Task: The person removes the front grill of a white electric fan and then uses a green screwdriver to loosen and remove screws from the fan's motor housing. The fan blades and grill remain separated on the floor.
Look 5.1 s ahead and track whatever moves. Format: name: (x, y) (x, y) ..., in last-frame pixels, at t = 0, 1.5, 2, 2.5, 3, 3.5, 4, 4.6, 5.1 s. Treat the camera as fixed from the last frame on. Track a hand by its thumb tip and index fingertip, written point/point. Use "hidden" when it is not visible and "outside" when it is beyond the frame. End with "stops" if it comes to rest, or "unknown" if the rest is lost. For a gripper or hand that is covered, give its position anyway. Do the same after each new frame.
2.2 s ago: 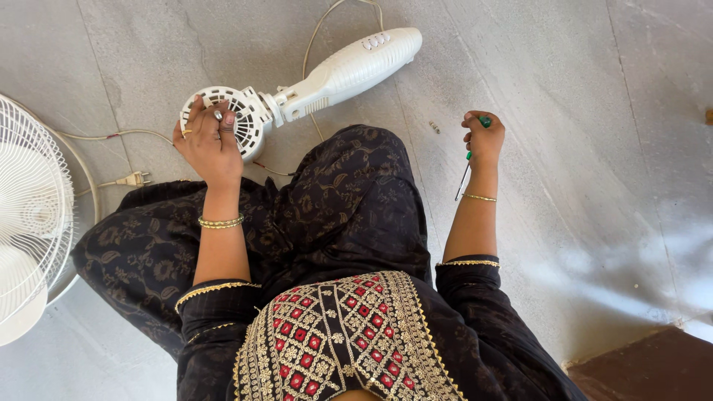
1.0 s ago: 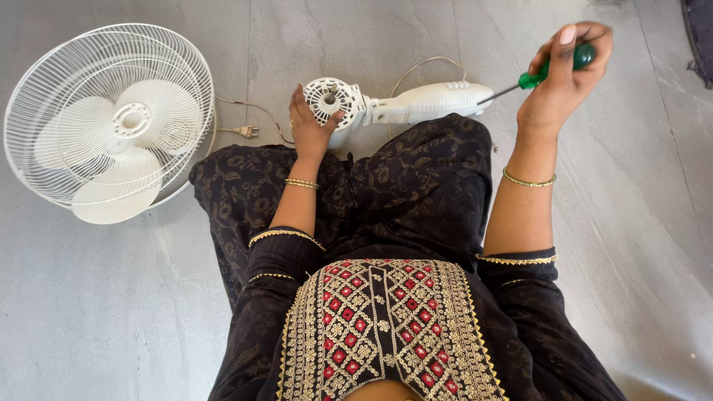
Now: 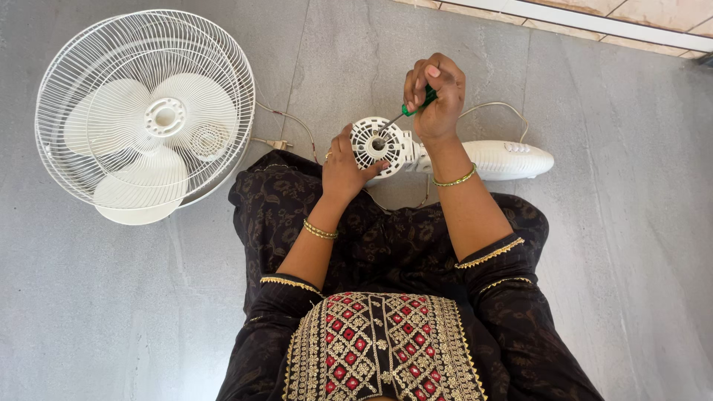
green-handled screwdriver: (411, 108) (393, 102) (388, 107) (396, 106) (397, 119) (388, 107) stops
white fan motor housing with stand: (448, 157) (428, 161) stops
left hand: (388, 168)/(347, 127) (378, 136)/(387, 130) (380, 144)/(381, 136) (383, 142)/(382, 134) (377, 124)/(389, 131) (377, 124)/(390, 128) (378, 126)/(389, 135) (382, 139)/(387, 134) (382, 140)/(386, 134)
right hand: (433, 67)/(426, 89) (386, 83)/(413, 77) (390, 106)/(388, 79) (390, 92)/(399, 61) (445, 94)/(415, 106) (369, 111)/(382, 77) (391, 111)/(382, 85) (396, 105)/(391, 82) (390, 106)/(390, 74)

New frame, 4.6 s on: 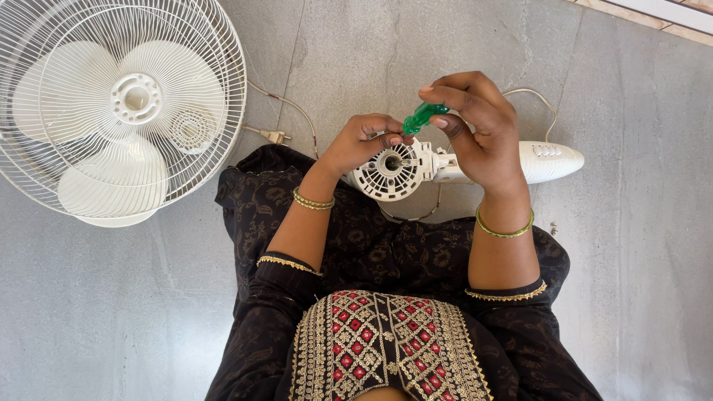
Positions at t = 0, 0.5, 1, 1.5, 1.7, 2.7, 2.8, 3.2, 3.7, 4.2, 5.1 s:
green-handled screwdriver: (417, 120) (417, 121) (416, 123) (417, 121) (414, 119) (416, 121) (417, 122) (418, 142) (431, 110) (445, 128) (432, 113)
left hand: (401, 142)/(408, 136) (401, 142)/(406, 136) (403, 148)/(399, 140) (401, 140)/(409, 130) (401, 135)/(409, 130) (413, 141)/(397, 137) (412, 139)/(396, 136) (406, 152)/(412, 144) (404, 139)/(411, 131) (417, 148)/(417, 144) (408, 143)/(416, 135)
right hand: (426, 117)/(425, 93) (420, 119)/(425, 84) (416, 125)/(423, 87) (427, 117)/(423, 84) (414, 126)/(420, 87) (431, 127)/(424, 91) (419, 135)/(413, 103) (469, 117)/(438, 131) (405, 110)/(456, 66) (445, 134)/(432, 131) (408, 112)/(432, 83)

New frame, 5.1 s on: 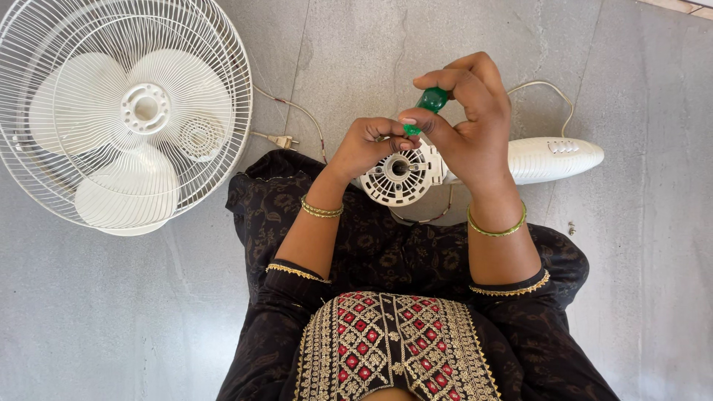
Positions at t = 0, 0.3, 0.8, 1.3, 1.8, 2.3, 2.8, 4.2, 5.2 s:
green-handled screwdriver: (422, 114) (416, 130) (415, 125) (420, 132) (419, 114) (412, 134) (409, 130) stops
left hand: (407, 144)/(414, 135) (411, 155)/(404, 148) (406, 148)/(408, 141) (405, 146)/(406, 142) (406, 146)/(416, 139) (407, 153)/(412, 147) stops
right hand: (399, 113)/(421, 84) (424, 132)/(412, 109) (409, 118)/(409, 97) (429, 113)/(412, 113) (395, 108)/(423, 78) (428, 129)/(413, 109) (418, 130)/(404, 102) (402, 121)/(397, 91) (416, 138)/(408, 99)

